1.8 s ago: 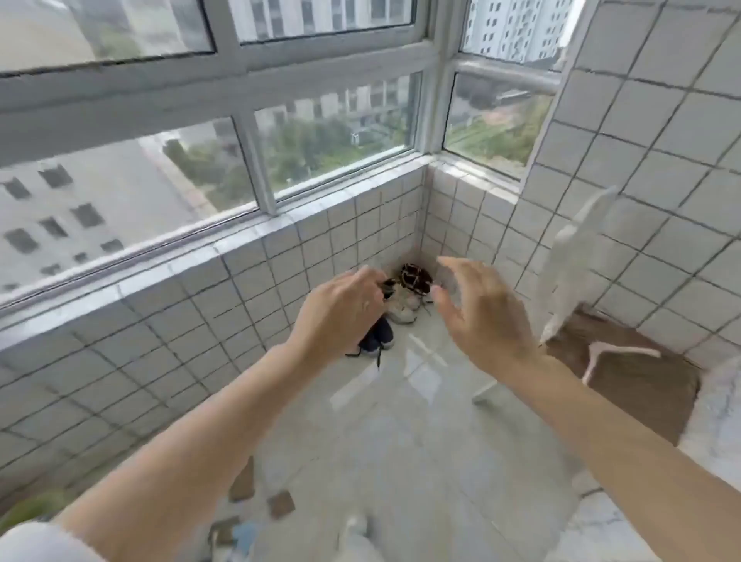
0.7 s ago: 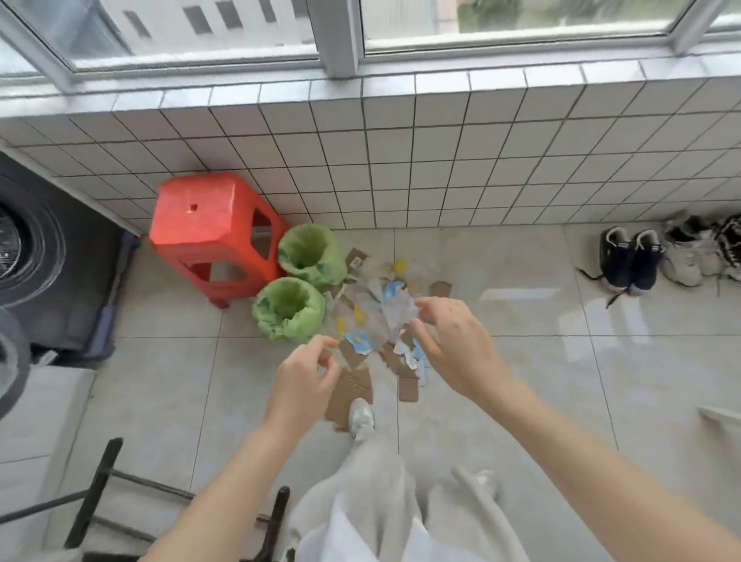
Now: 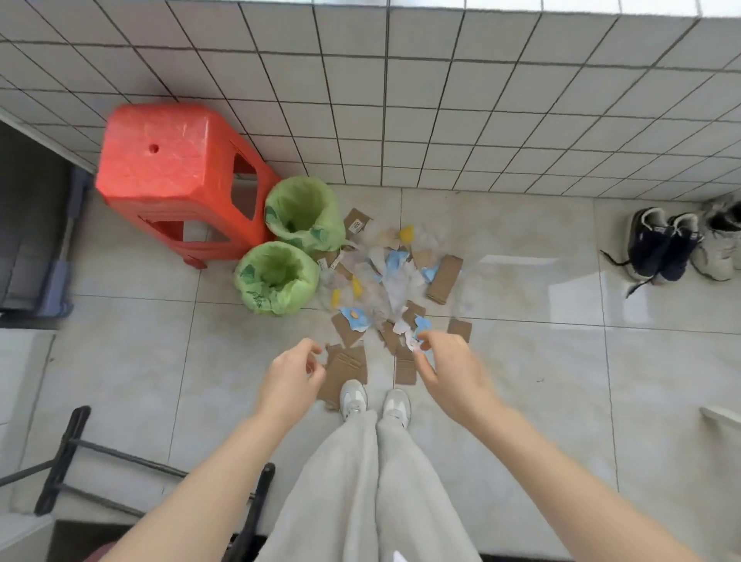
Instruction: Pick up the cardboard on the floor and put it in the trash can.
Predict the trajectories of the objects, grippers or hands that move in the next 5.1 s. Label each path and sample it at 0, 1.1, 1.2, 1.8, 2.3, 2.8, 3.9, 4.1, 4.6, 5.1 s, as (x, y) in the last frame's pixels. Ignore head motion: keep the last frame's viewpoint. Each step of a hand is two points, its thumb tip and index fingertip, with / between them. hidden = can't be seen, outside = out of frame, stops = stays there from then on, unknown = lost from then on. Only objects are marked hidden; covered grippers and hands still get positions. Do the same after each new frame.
folded brown cardboard piece: (338, 378) (338, 378) (338, 378) (338, 381) (328, 352) (326, 346) (343, 349) (344, 348) (344, 350) (339, 338)
stack of torn brown cardboard: (357, 362) (357, 362) (357, 362) (357, 362) (357, 362) (353, 353) (382, 352) (382, 349) (387, 353) (378, 339)
left hand: (315, 363)/(319, 354) (328, 350)/(331, 341) (331, 353)/(334, 345) (338, 379)/(338, 349) (331, 344)/(329, 329) (329, 340)/(326, 339) (345, 345)/(345, 335) (346, 342)/(343, 333) (343, 350)/(340, 336) (336, 337)/(337, 334)
right hand: (417, 346)/(418, 334) (351, 336)/(348, 331) (348, 341)/(347, 334) (356, 363)/(353, 344) (362, 341)/(366, 330) (351, 345)/(358, 334) (383, 358)/(387, 354) (386, 357)/(386, 353) (389, 356)/(398, 349) (381, 343)/(383, 328)

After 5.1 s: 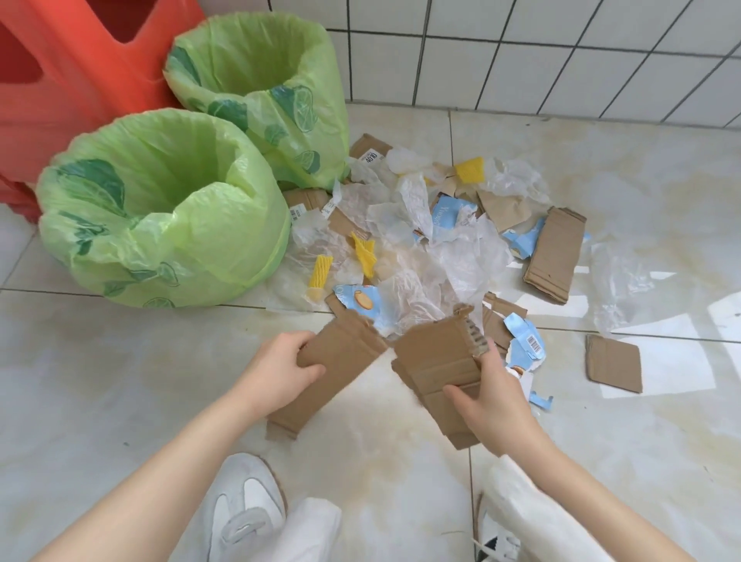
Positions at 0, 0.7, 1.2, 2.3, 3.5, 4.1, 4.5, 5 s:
folded brown cardboard piece: (328, 371) outside (155, 185) hidden hidden hidden hidden hidden
stack of torn brown cardboard: (442, 371) (188, 69) (178, 171) hidden hidden hidden hidden hidden
blue carton scrap with brown cardboard: (359, 304) (359, 304) (359, 304) (385, 314) (377, 381) (354, 405) (351, 396) (379, 377)
long brown cardboard strip: (435, 364) (435, 364) (435, 364) (442, 358) (450, 356) (446, 362) (440, 306) (556, 343)
left hand: (319, 369)/(323, 358) outside (131, 165)/(113, 152) (374, 321)/(383, 287) (363, 406)/(392, 355) (347, 384)/(368, 370) (341, 389)/(348, 365) (388, 380)/(381, 371)
right hand: (449, 382)/(455, 340) (204, 90)/(209, 75) (187, 139)/(206, 125) (461, 345)/(439, 335) (463, 408)/(441, 371) (488, 341)/(460, 332) (455, 328)/(475, 326) (547, 345)/(547, 320)

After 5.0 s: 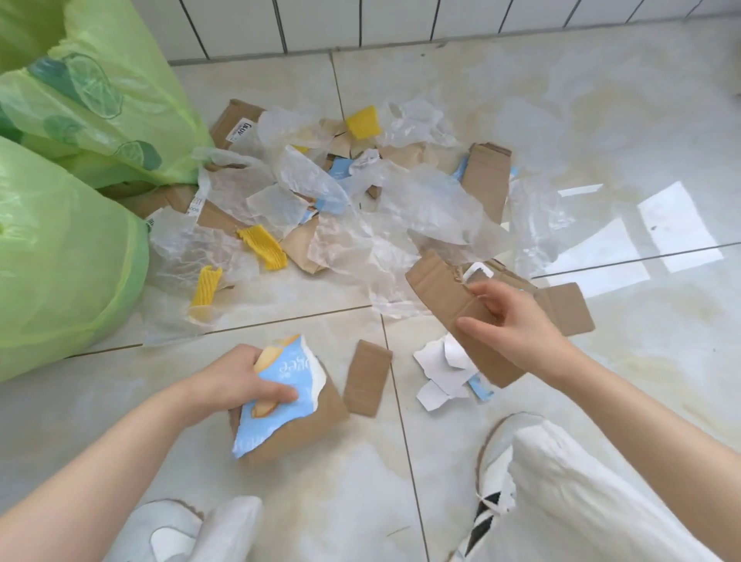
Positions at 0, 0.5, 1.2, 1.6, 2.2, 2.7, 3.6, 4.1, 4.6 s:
blue carton scrap with brown cardboard: (285, 397) (384, 393) (399, 395) (393, 397) (304, 382) (25, 262) outside outside hidden
long brown cardboard strip: (463, 319) (487, 346) (498, 318) (447, 422) (383, 384) (106, 226) hidden hidden hidden
small corrugated cardboard scrap: (487, 294) (487, 294) (517, 295) (512, 306) stops
left hand: (296, 399)/(285, 391) (396, 388)/(384, 356) (400, 392)/(382, 365) (393, 395)/(378, 373) (297, 383)/(288, 355) outside outside (270, 273)/(274, 260) (468, 337)/(479, 323)
right hand: (458, 320)/(454, 292) (527, 352)/(492, 322) (515, 344)/(525, 325) (475, 410)/(466, 401) (418, 383)/(418, 381) (195, 245)/(171, 230) outside/(14, 168) (414, 288)/(402, 286) (527, 328)/(536, 300)

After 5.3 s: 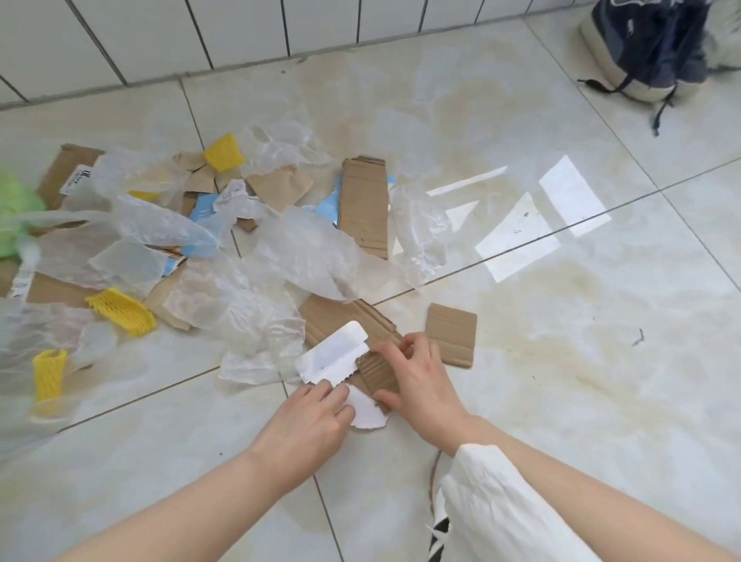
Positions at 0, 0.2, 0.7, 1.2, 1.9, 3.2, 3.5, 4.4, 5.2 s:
torn white carton pieces: (333, 355) (333, 355) (324, 367) (328, 386) (354, 433) (220, 406) (215, 445) (281, 290) (210, 299)
small corrugated cardboard scrap: (377, 371) (371, 379) (428, 324) (445, 322) (435, 324) (295, 337) (324, 363) (402, 215) (366, 240)
wide brown cardboard sheet: (342, 321) (342, 321) (342, 321) (342, 321) (342, 321) (292, 344) (304, 365) (381, 207) (337, 245)
crumpled clear plastic bag: (241, 319) (241, 319) (241, 319) (241, 319) (241, 319) (241, 319) (181, 356) (177, 462) (177, 462)
translucent white plastic bag: (313, 253) (313, 253) (313, 253) (313, 253) (313, 253) (313, 253) (313, 253) (300, 267) (321, 397)
left hand: (317, 433)/(323, 435) (337, 439)/(334, 417) (313, 390)/(306, 368) (304, 384)/(313, 365) (338, 417)/(345, 407) (223, 393)/(231, 374) (217, 426)/(232, 400) (295, 282)/(294, 278) (230, 294)/(233, 294)
right hand: (378, 393)/(372, 345) (377, 399)/(371, 347) (428, 344)/(433, 338) (456, 340)/(459, 319) (440, 330)/(448, 319) (306, 345)/(295, 323) (335, 366)/(328, 345) (392, 234)/(422, 165) (358, 240)/(355, 233)

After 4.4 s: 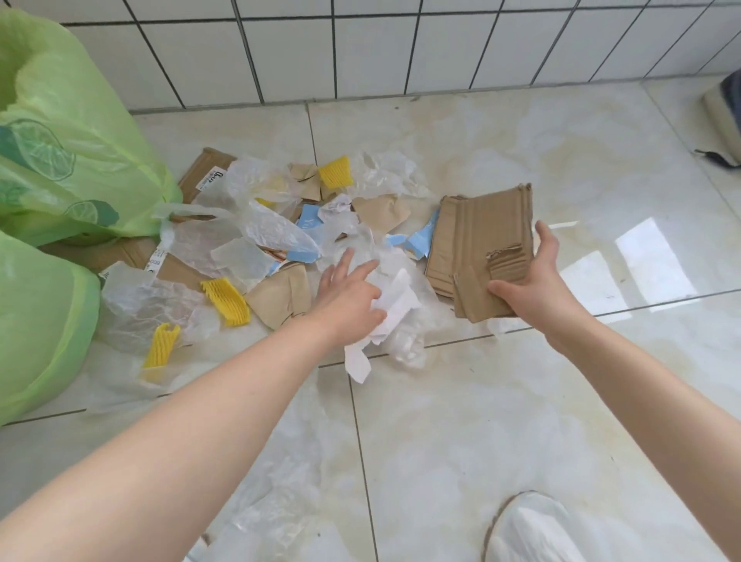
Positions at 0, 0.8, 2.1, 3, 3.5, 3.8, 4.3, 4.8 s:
torn white carton pieces: (384, 315) (323, 319) (318, 349) (291, 316) (355, 336) (348, 335) (299, 310) (154, 262)
small corrugated cardboard scrap: (507, 264) (460, 280) hidden hidden hidden hidden (419, 291) (346, 252)
wide brown cardboard sheet: (486, 253) (429, 278) (411, 302) (401, 296) (389, 269) (378, 268) (399, 261) (306, 223)
long folded cardboard piece: (443, 246) (443, 246) (425, 262) (419, 247) (421, 236) (402, 232) (435, 220) (349, 148)
translucent white plastic bag: (399, 295) (406, 434) stops
left hand: (385, 307)/(381, 301) (329, 307)/(325, 306) (316, 345)/(307, 314) (290, 321)/(280, 297) (345, 334)/(334, 316) (332, 331)/(326, 317) (297, 313)/(281, 295) (127, 263)/(114, 236)
right hand: (493, 280)/(536, 219) (453, 278)/(449, 270) (429, 311)/(442, 302) (421, 309)/(417, 300) (393, 278)/(401, 273) (378, 278)/(387, 271) (405, 272)/(408, 259) (312, 230)/(331, 192)

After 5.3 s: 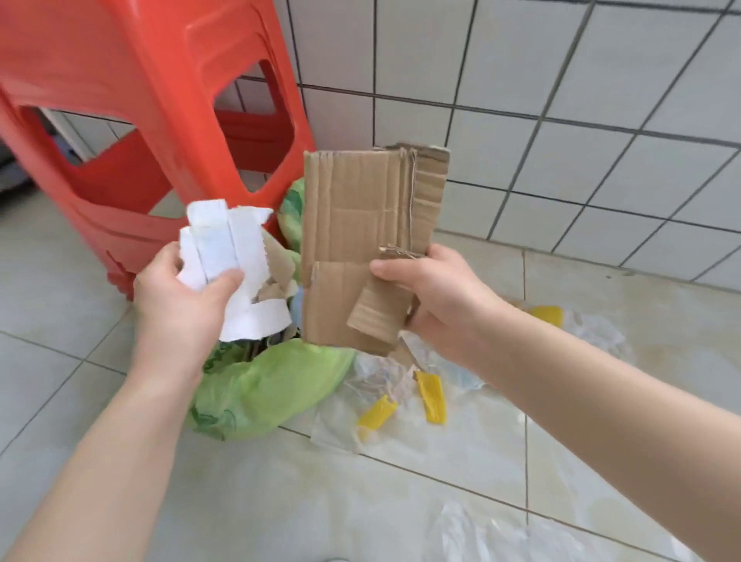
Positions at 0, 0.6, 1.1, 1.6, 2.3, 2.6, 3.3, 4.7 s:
torn white carton pieces: (234, 269) (245, 338) (236, 336) stops
wide brown cardboard sheet: (361, 246) (278, 321) (275, 309) stops
yellow foam net: (376, 413) (376, 413) (376, 413) (376, 445) (376, 510) (393, 529) stops
yellow foam net: (431, 396) (431, 396) (431, 396) (431, 396) (493, 512) (507, 508) stops
thin clear plastic wrapper: hidden hidden hidden (384, 388) (423, 488) (451, 483) stops
cardboard piece with barcode label: hidden hidden hidden (382, 371) (382, 371) (382, 371) (413, 403) (413, 376)
small clear plastic film: (432, 342) (432, 342) (432, 342) (432, 342) (432, 342) (491, 416) (657, 440) (657, 440)
left hand: (240, 268)/(227, 252) (241, 320)/(228, 295) (383, 337)/(393, 324) (424, 427)/(425, 387) outside/(470, 514) (410, 423)/(412, 410) (421, 460)/(433, 420) (413, 372)/(410, 363)
right hand: (368, 274)/(372, 250) (269, 295)/(288, 289) (467, 363)/(457, 359) (451, 403)/(441, 360) (517, 512)/(512, 460) (494, 474)/(470, 442) (509, 482)/(515, 426) (546, 409)/(560, 404)

